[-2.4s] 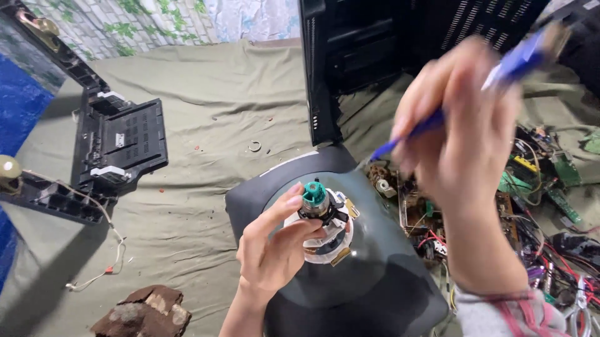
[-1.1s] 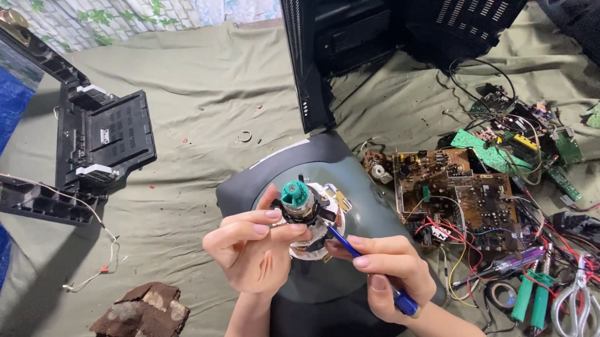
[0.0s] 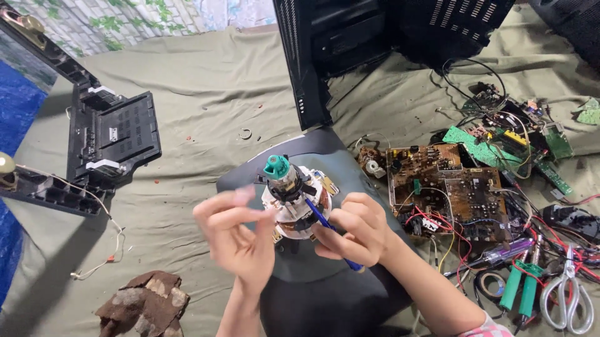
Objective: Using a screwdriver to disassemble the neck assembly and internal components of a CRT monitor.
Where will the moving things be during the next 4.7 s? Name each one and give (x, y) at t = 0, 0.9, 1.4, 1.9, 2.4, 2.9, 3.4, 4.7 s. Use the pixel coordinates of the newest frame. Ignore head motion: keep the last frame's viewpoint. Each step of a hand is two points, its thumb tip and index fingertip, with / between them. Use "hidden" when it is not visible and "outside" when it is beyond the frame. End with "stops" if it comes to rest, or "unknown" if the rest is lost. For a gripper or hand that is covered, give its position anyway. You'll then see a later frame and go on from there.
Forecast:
blue screwdriver: (332, 231) (357, 220) (364, 193) (344, 217) (326, 225) (321, 226) (327, 203) (345, 186)
left hand: (273, 209)/(254, 214) (330, 265)/(331, 260) (284, 207)/(274, 206) (274, 199)/(275, 201) (270, 200)/(275, 205) (277, 190)/(275, 200) (281, 188)/(274, 198) (275, 187)/(270, 193)
right hand: (313, 238)/(318, 225) (351, 227)/(346, 208) (399, 191)/(363, 183) (346, 230)/(330, 210) (323, 228)/(320, 210) (315, 224)/(317, 210) (319, 200)/(328, 194) (355, 190)/(340, 180)

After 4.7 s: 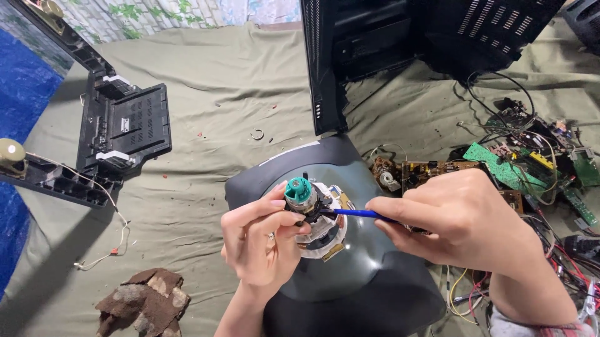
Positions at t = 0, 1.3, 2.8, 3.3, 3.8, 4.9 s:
blue screwdriver: (377, 215) (355, 207) (367, 205) (348, 205) (348, 206) (350, 199)
left hand: (297, 209)/(292, 216) (313, 226)/(302, 230) (311, 227)/(298, 230) (308, 226)/(299, 229) (309, 227)/(296, 230) (316, 240)/(251, 166)
right hand: (387, 220)/(373, 209) (353, 197)/(355, 189) (365, 216)/(360, 211) (352, 210)/(344, 204) (351, 204)/(347, 193) (347, 208)/(346, 199)

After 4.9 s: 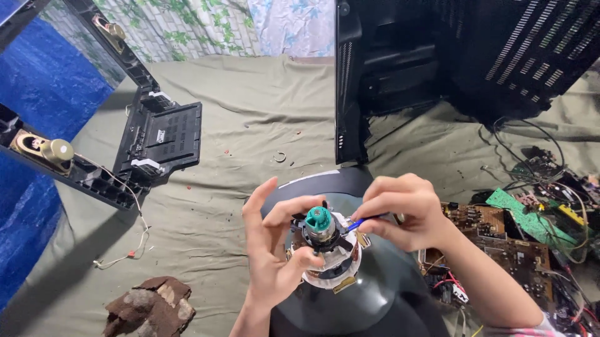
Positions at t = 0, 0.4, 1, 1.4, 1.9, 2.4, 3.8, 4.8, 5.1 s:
blue screwdriver: (362, 222) (356, 221) (358, 219) (349, 220) (353, 218) (374, 227) (355, 224) (408, 250) (350, 282)
left hand: (325, 255)/(274, 181) (326, 261)/(294, 177) (316, 262)/(288, 204) (320, 265)/(287, 209) (326, 262)/(286, 206) (321, 257)/(292, 206) (314, 256)/(300, 211) stops
right hand: (358, 231)/(358, 221) (355, 231)/(356, 226) (351, 219)/(352, 210) (343, 224)/(348, 224) (349, 222)/(352, 218) (371, 223)/(374, 222) (349, 225)/(352, 221) (418, 260)/(396, 244) (369, 301)/(353, 281)

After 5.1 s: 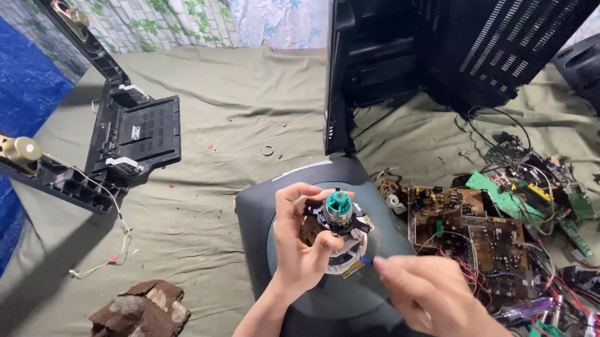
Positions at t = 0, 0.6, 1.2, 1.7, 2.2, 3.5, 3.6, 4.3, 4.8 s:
blue screwdriver: (370, 263) (364, 244) (355, 252) (347, 249) (355, 246) (359, 252) stops
left hand: (345, 233)/(318, 194) (353, 237)/(323, 190) (351, 235)/(320, 193) (354, 244)/(322, 184) (344, 240)/(316, 220) (318, 222)/(307, 213) (319, 222)/(310, 210) (319, 215)/(314, 213) (319, 219)/(315, 213)
right hand: (387, 279)/(376, 261) (384, 270)/(376, 246) (375, 285)/(367, 256) (363, 287)/(359, 253) (364, 271)/(362, 246) (369, 279)/(364, 258) (370, 284)/(367, 253) (384, 297)/(374, 284) (376, 279)/(363, 254)

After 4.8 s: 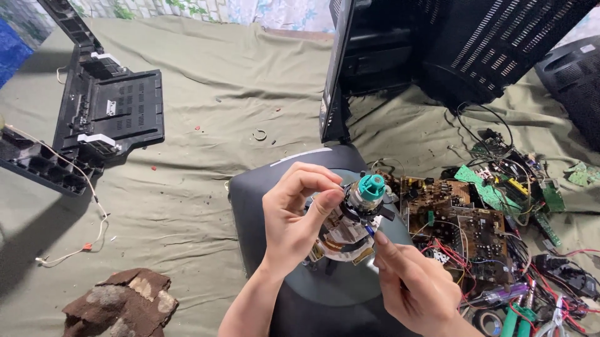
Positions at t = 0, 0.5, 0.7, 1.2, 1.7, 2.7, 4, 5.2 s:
blue screwdriver: (372, 232) (376, 230) (382, 226) (386, 241) (390, 255) (378, 221) (410, 252) (402, 257)
left hand: (341, 197)/(336, 192) (342, 206)/(346, 197) (338, 207)/(346, 196) (341, 204)/(340, 199) (333, 211)/(328, 199) (325, 196)/(324, 192) (368, 210)/(359, 209) (360, 199)/(354, 200)
right hand: (388, 260)/(381, 234) (396, 272)/(386, 236) (417, 278)/(390, 234) (399, 262)/(375, 220) (392, 261)/(388, 230) (409, 252)/(385, 220) (407, 271)/(393, 226) (409, 272)/(394, 239)

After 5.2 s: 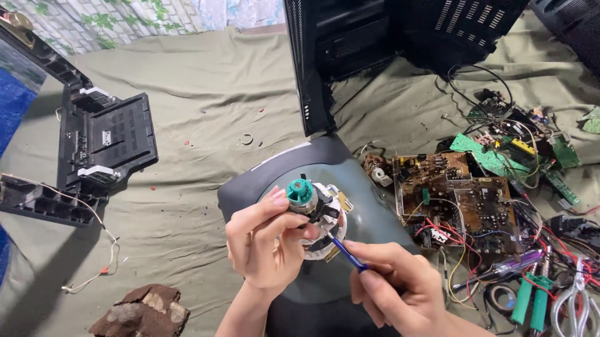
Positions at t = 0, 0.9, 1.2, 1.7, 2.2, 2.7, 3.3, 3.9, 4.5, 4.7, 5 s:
blue screwdriver: (359, 265) (349, 251) (343, 248) (341, 244) (353, 245) (374, 266) (425, 269) (451, 215) (416, 224) (417, 225) (420, 246)
left hand: (307, 212)/(298, 214) (310, 213)/(303, 221) (313, 214)/(301, 220) (317, 216)/(302, 219) (303, 211)/(296, 215) (297, 217)/(298, 221) (311, 221)/(302, 229) (308, 221)/(304, 228) (303, 225)/(301, 232) (306, 225)/(303, 230) (314, 225)/(302, 231)
right hand: (368, 279)/(348, 248) (354, 273)/(343, 239) (342, 261)/(338, 231) (340, 256)/(337, 230) (347, 254)/(342, 231) (366, 296)/(359, 272) (438, 288)/(447, 291) (443, 235)/(431, 185) (378, 245)/(395, 212) (374, 243)/(394, 214) (375, 261)/(390, 231)

